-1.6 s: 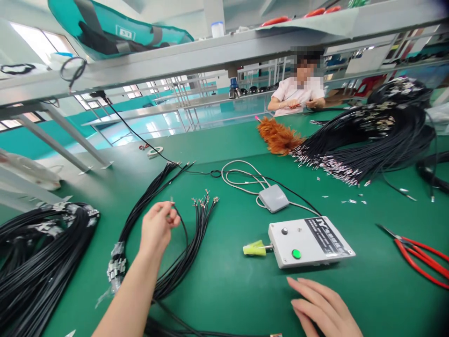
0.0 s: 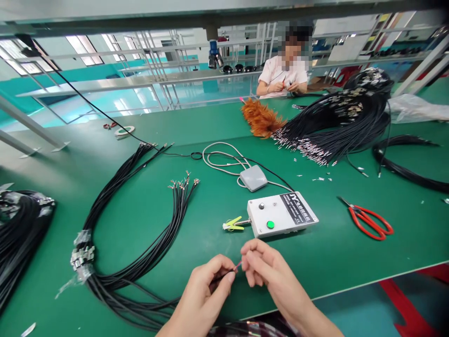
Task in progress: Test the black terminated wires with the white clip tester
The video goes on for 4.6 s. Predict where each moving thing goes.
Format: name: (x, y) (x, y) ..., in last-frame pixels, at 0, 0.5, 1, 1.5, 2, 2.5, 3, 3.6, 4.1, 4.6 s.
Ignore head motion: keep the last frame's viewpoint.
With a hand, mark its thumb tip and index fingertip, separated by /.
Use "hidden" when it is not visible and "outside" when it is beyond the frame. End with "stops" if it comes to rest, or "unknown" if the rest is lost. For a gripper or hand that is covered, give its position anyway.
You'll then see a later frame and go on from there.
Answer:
black cable with stripped wire ends: (226, 273) (222, 271) (223, 268) (223, 267) (222, 268) (223, 265) (225, 264) (210, 231) (216, 228) (217, 227)
left hand: (236, 272)/(237, 283) (235, 266)/(234, 279) (234, 267)/(230, 280) (231, 267)/(230, 276) (230, 268)/(231, 258) (231, 259)/(226, 267) (226, 262)/(229, 278) (218, 226)/(214, 234) (222, 223)/(219, 231) (222, 222)/(219, 230)
right hand: (244, 252)/(242, 257) (241, 261)/(238, 265) (235, 261)/(234, 271) (236, 256)/(234, 270) (229, 259)/(229, 272) (231, 260)/(235, 269) (227, 266)/(236, 276) (238, 221)/(238, 227) (239, 225)/(238, 225) (243, 227)/(243, 218)

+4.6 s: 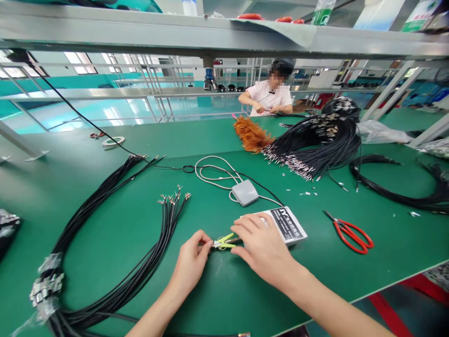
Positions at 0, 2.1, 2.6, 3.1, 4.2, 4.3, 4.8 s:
black cable with stripped wire ends: (208, 245) hidden hidden hidden (162, 220) stops
black cable with stripped wire ends: hidden hidden hidden (223, 295) (222, 287) (222, 286) (218, 282)

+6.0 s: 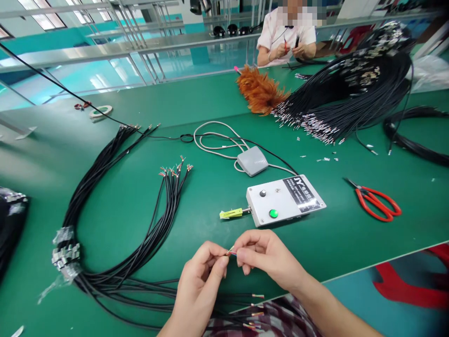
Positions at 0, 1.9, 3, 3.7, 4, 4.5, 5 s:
black cable with stripped wire ends: (223, 256) (223, 251) (227, 248) (206, 237) (206, 223) (211, 220) (211, 219)
left hand: (227, 256)/(228, 266) (229, 241)/(226, 246) (226, 252)/(235, 249) (211, 230)/(213, 239) (211, 217)/(211, 223) (216, 214)/(216, 221) (215, 213)/(216, 219)
right hand: (234, 256)/(234, 256) (226, 248)/(229, 255) (234, 248)/(235, 255) (238, 219)/(234, 218) (238, 212)/(237, 215) (237, 209)/(238, 216) (238, 213)/(237, 215)

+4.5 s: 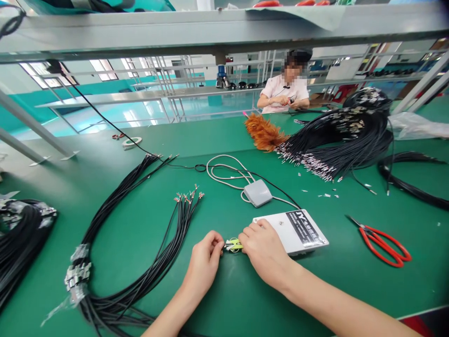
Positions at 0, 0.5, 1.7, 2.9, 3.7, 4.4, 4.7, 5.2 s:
black cable with stripped wire ends: (220, 248) (219, 247) (178, 239) hidden hidden hidden hidden hidden
left hand: (224, 241)/(223, 249) (224, 240)/(224, 248) (180, 215)/(175, 223) (245, 294)/(252, 301) (241, 295)/(246, 310) (246, 293)/(251, 305) (245, 292)/(249, 304) (246, 292)/(249, 300)

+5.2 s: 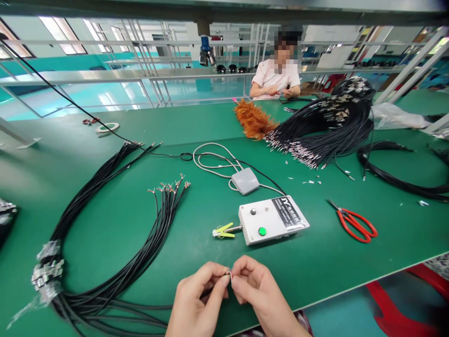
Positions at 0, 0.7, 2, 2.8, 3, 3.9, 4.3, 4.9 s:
black cable with stripped wire ends: (223, 277) (222, 279) (217, 277) (217, 272) (220, 267) (199, 258) (196, 240) (203, 237)
left hand: (230, 277)/(233, 284) (228, 278)/(230, 290) (224, 276)/(219, 281) (229, 271)/(230, 264) (225, 261)/(222, 267) (208, 254)/(210, 264) (206, 235)/(205, 243) (211, 233)/(210, 240)
right hand: (233, 277)/(234, 278) (243, 266)/(242, 275) (226, 274)/(228, 284) (218, 266)/(220, 273) (222, 266)/(223, 278) (225, 248)/(225, 250) (229, 229)/(229, 236) (230, 231)/(230, 235)

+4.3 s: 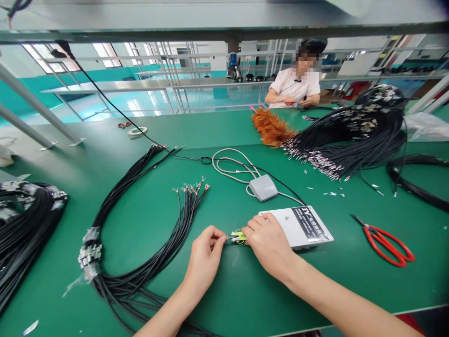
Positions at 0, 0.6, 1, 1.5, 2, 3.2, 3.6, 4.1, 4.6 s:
black cable with stripped wire ends: (222, 239) (226, 237) (226, 237) (219, 240) (182, 201) stops
left hand: (227, 236)/(225, 244) (231, 235)/(230, 242) (231, 234)/(229, 241) (225, 237)/(223, 243) (168, 203)/(163, 206) (248, 281)/(247, 306) (246, 279)/(246, 304) (247, 276)/(242, 301) (247, 274)/(249, 276)
right hand: (247, 233)/(248, 240) (248, 235)/(248, 239) (271, 239)/(267, 230) (290, 256)/(286, 259) (284, 286)/(276, 282) (262, 268)/(255, 275) (256, 272)/(254, 279) (253, 275)/(249, 279) (246, 274)/(250, 288)

